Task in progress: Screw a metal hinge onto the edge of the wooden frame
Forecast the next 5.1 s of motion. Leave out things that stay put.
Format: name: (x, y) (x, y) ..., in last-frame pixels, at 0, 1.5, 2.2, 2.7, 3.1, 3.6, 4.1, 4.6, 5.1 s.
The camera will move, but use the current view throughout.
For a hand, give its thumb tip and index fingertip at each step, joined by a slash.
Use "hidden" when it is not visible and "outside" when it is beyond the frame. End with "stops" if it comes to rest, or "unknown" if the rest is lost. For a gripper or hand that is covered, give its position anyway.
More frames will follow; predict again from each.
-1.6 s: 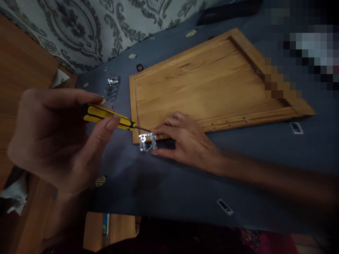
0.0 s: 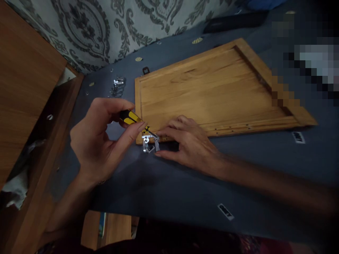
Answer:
left hand: (139, 121)/(141, 105) (141, 123)/(143, 103) (138, 121)/(145, 101) (140, 120)/(144, 104) (141, 119)/(141, 97) (133, 112)/(134, 109) (143, 115)/(134, 96) (142, 119)/(146, 98) (146, 117)/(142, 95)

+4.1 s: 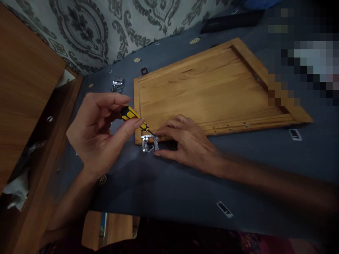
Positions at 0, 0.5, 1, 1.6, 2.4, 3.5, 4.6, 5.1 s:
yellow and black screwdriver: (139, 120) (141, 121) (140, 117) (122, 113) (140, 120) stops
left hand: (141, 115)/(132, 96) (141, 119)/(143, 98) (144, 117)/(139, 95) (115, 103)/(102, 81) (135, 116)/(138, 96) (141, 118)/(146, 97) (137, 120)/(143, 101) (140, 120)/(147, 104)

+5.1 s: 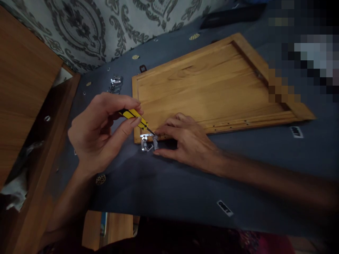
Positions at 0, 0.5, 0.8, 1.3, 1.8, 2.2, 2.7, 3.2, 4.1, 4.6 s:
yellow and black screwdriver: (139, 119) (140, 120) (140, 120) (123, 115) (129, 118) (129, 117) (132, 119) (134, 119) (137, 121) (138, 121)
left hand: (138, 119)/(145, 102) (142, 117)/(145, 102) (143, 116)/(142, 101) (117, 106)/(112, 87) (133, 114)/(132, 97) (131, 112)/(130, 95) (134, 114)/(132, 100) (137, 113)/(136, 101) (146, 117)/(142, 105) (147, 125)/(137, 90)

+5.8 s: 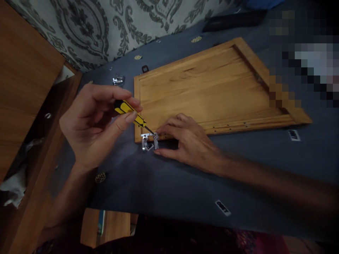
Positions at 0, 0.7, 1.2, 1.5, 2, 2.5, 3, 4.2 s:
yellow and black screwdriver: (137, 118) (138, 118) (139, 117) (140, 118) (123, 110) (91, 133) (152, 203) (167, 103)
left hand: (136, 113)/(135, 92) (139, 113)/(140, 94) (142, 116)/(137, 97) (144, 119)/(139, 102) (120, 104)/(113, 85) (75, 125)/(62, 116) (143, 194)/(139, 179) (109, 97)/(108, 97)
right hand: (153, 149)/(157, 136) (152, 151)/(156, 135) (152, 151)/(157, 137) (152, 151)/(157, 136) (152, 150)/(156, 135) (171, 134)/(166, 128) (165, 211)/(160, 207) (194, 99)/(190, 103)

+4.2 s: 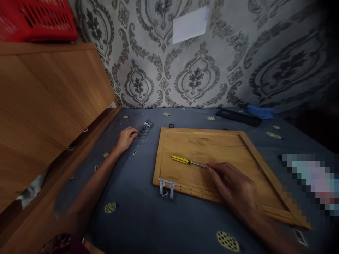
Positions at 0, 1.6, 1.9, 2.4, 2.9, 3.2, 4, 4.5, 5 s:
silver metal hinge: hidden (174, 163) (183, 198) (189, 196) (184, 192) (183, 191) (183, 193) stops
left hand: (139, 133)/(137, 132) (169, 159)/(163, 160) (181, 185)/(180, 187) (180, 181)/(183, 178) (184, 213)/(183, 186) (187, 208)/(183, 188) (185, 205)/(184, 189) stops
right hand: (210, 168)/(206, 169) outside/(169, 252) (192, 217)/(189, 210) (184, 206)/(182, 215) (179, 201)/(181, 215) (179, 200)/(181, 213) (195, 196)/(185, 192) (192, 198)/(182, 192) (192, 201)/(182, 195)

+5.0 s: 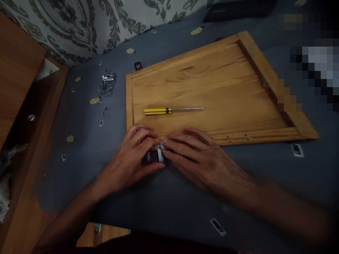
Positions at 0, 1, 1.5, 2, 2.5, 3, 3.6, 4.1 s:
left hand: (165, 163)/(161, 146) (168, 167)/(157, 145) (167, 164)/(158, 145) (168, 164)/(160, 147) (168, 163)/(159, 146) (168, 163)/(160, 146) (124, 125)/(123, 126) (117, 112)/(115, 122)

